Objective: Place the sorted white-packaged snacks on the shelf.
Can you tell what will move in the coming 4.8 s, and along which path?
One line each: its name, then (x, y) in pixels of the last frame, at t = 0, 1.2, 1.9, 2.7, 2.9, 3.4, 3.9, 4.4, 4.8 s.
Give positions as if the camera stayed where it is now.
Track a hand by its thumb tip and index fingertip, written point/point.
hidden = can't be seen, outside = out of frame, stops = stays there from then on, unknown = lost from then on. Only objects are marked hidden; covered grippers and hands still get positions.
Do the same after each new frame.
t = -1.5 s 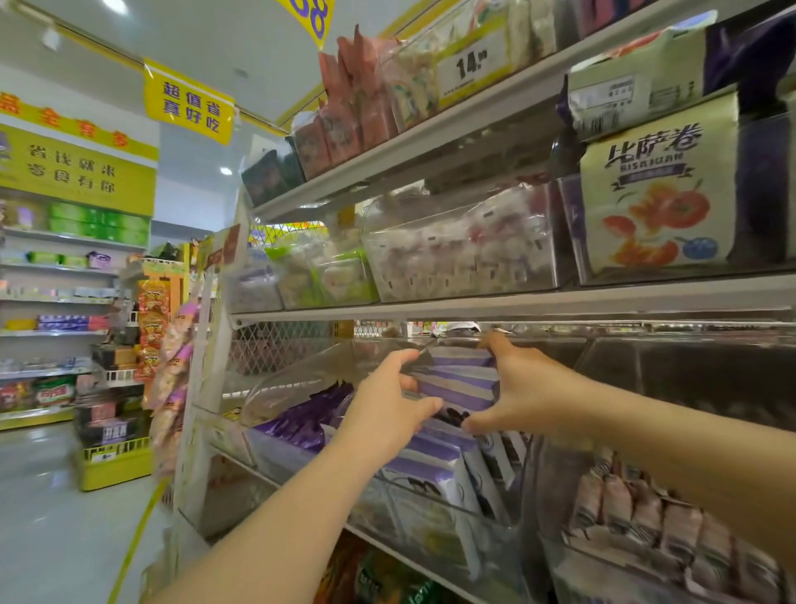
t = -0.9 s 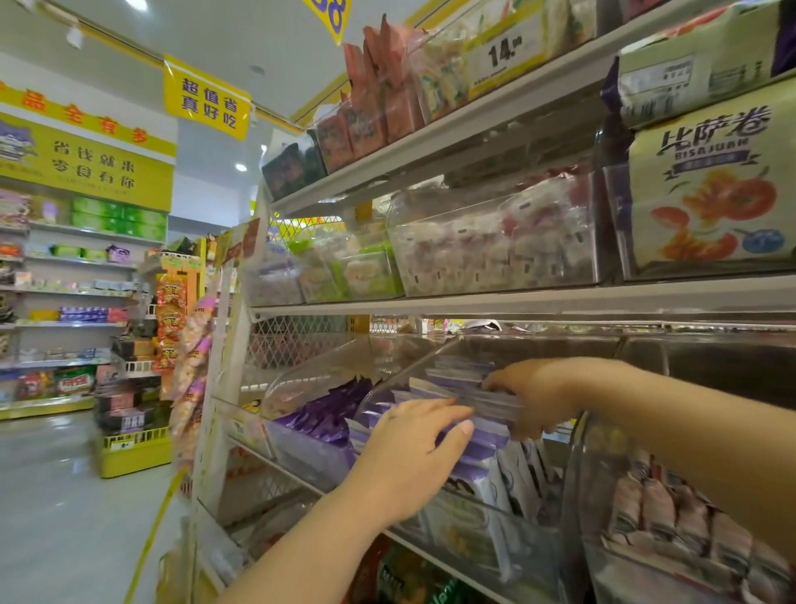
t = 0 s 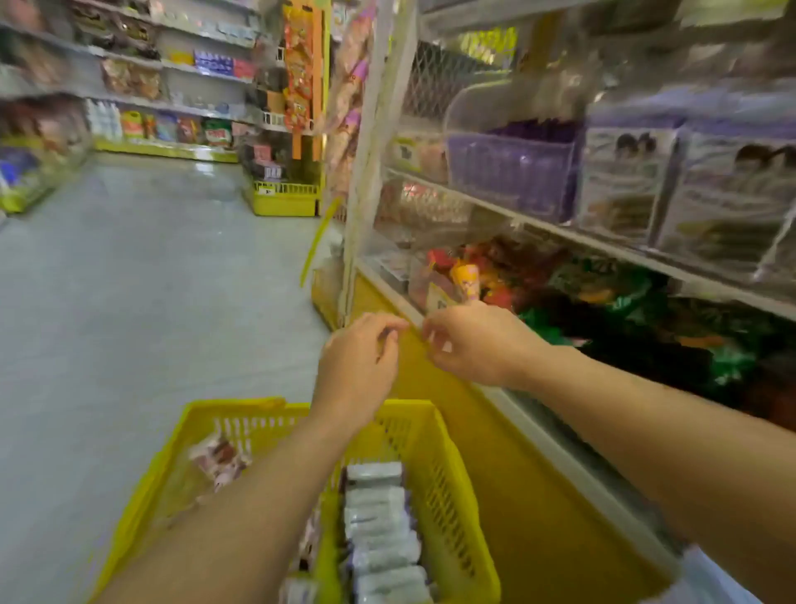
pair of white and purple snack packs: (374, 479) (361, 494) (356, 457) (416, 330) (429, 336) (419, 336) (444, 316) (721, 255) hidden
left hand: (393, 335)/(408, 327) (346, 525)/(351, 508) (339, 478)/(337, 472) (399, 345)/(408, 347) (396, 347)/(404, 351) (410, 321)/(406, 329) (425, 307)/(426, 307) (580, 279)/(547, 152) outside
right hand: (423, 348)/(413, 334) (365, 509)/(369, 473) (360, 470)/(367, 446) (429, 318)/(394, 332) (460, 320)/(405, 331) (432, 331)/(434, 302) (442, 338)/(433, 320) (618, 269)/(624, 236) outside

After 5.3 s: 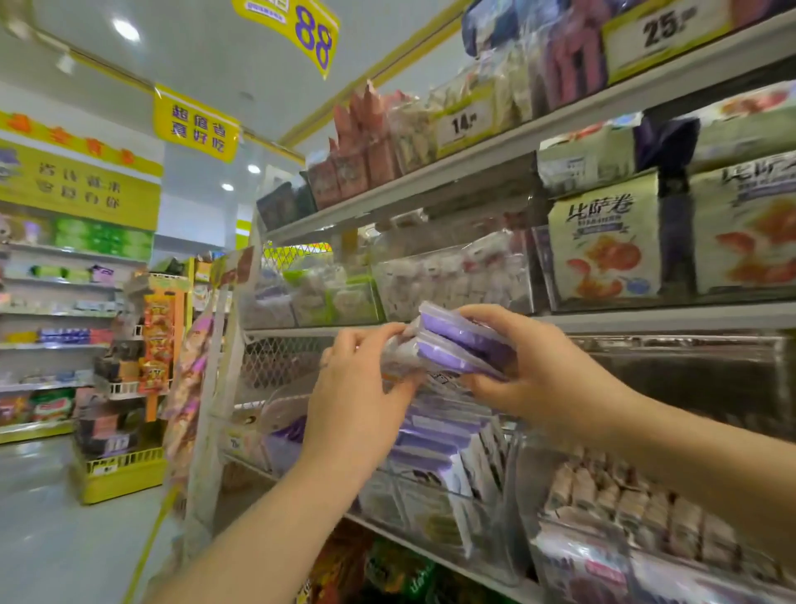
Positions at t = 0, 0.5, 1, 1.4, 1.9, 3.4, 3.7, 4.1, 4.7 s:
pair of white and purple snack packs: (448, 349) (493, 364) (480, 364) (457, 372) (445, 380) (444, 371) hidden hidden hidden
left hand: (424, 369)/(413, 321) (482, 375)/(469, 339) (468, 367)/(473, 353) (448, 376)/(449, 356) (423, 384)/(434, 382) (413, 375)/(422, 370) (337, 406)/(356, 398) outside outside
right hand: (458, 379)/(440, 320) (492, 388)/(481, 329) (484, 370)/(483, 351) (466, 385)/(462, 374) (460, 386)/(451, 361) (451, 362)/(447, 366) (375, 405)/(375, 404) outside outside

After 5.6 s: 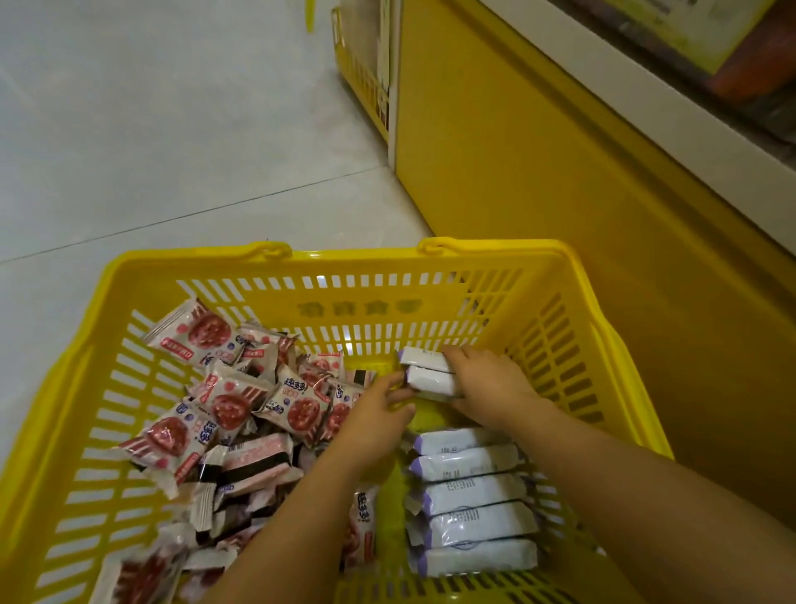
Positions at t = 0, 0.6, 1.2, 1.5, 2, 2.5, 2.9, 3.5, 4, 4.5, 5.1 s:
pair of white and purple snack packs: (430, 372) (444, 258) hidden hidden hidden hidden hidden hidden hidden hidden hidden
left hand: (411, 407)/(407, 372) (332, 239)/(424, 290) unknown
right hand: (444, 395)/(440, 344) (463, 312)/(479, 222) unknown

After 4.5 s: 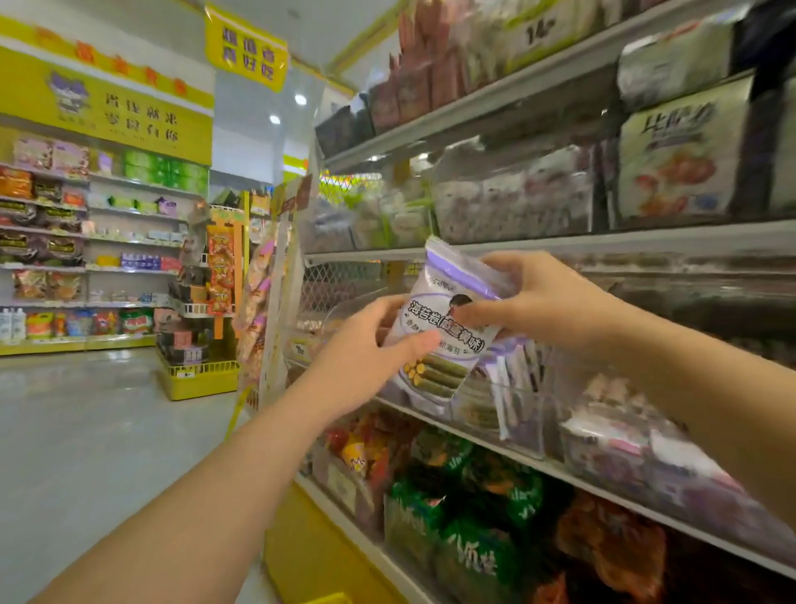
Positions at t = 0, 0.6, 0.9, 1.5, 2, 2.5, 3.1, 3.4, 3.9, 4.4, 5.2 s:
pair of white and purple snack packs: (448, 330) (530, 276) (529, 291) (497, 297) hidden hidden hidden hidden hidden hidden hidden
left hand: (440, 328)/(428, 300) (476, 331)/(482, 316) (471, 337)/(478, 328) (456, 339)/(464, 333) (319, 523)/(329, 511) outside outside outside outside outside outside
right hand: (454, 313)/(452, 294) (543, 290)/(531, 251) (532, 303)/(533, 279) (494, 290)/(499, 289) (334, 486)/(331, 478) outside outside outside outside outside outside

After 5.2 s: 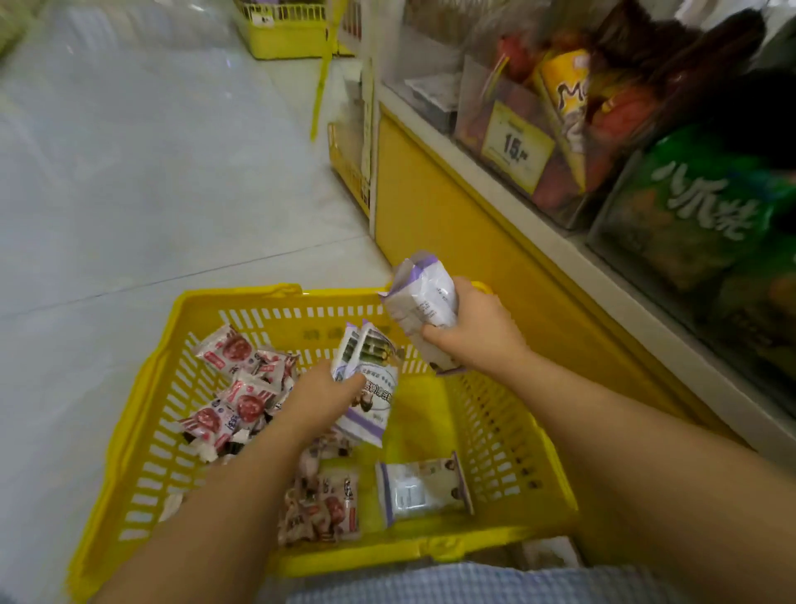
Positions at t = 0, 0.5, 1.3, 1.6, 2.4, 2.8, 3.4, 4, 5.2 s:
pair of white and purple snack packs: (425, 311) (638, 115) outside outside outside (744, 143) outside outside outside
pair of white and purple snack packs: (366, 384) (406, 171) (502, 333) (484, 325) (437, 226) (418, 119) (507, 141) (478, 173) (498, 176)
left hand: (363, 372)/(350, 376) (381, 133)/(366, 157) (570, 267)/(516, 175) (557, 237)/(517, 147) (465, 233)/(445, 172) (477, 103)/(428, 87) (539, 15)/(481, 60) (539, 143)/(454, 116) (581, 247)/(510, 105)
right hand: (418, 322)/(440, 295) (576, 115)/(598, 92) outside/(633, 141) (781, 185)/(611, 140) outside/(563, 174) (705, 115)/(595, 108) outside/(688, 79) outside/(665, 107) (713, 148)/(745, 84)

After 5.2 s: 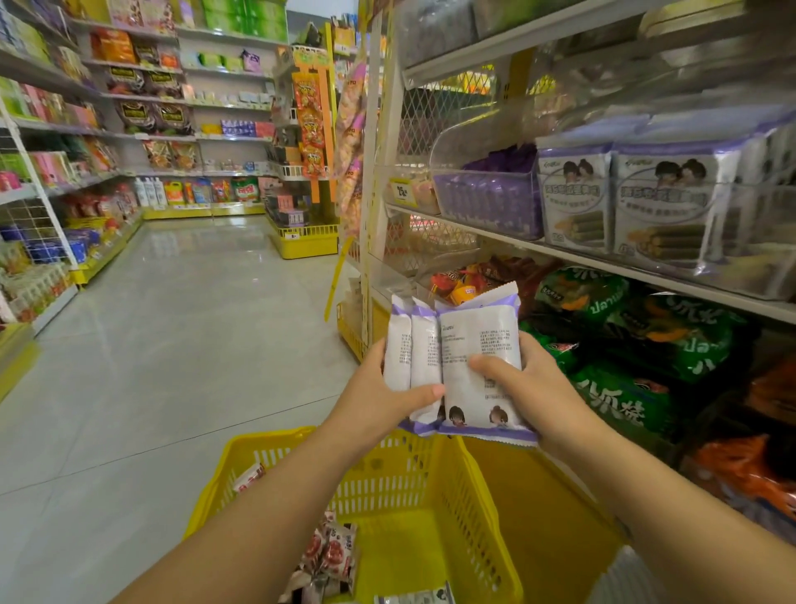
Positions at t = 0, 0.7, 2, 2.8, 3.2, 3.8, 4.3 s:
pair of white and purple snack packs: (479, 365) outside outside outside outside outside outside
pair of white and purple snack packs: (412, 361) (658, 153) outside outside stops
left hand: (441, 389)/(413, 334) (662, 163)/(657, 108) outside outside outside outside outside
right hand: (466, 355)/(479, 332) outside outside outside outside outside outside

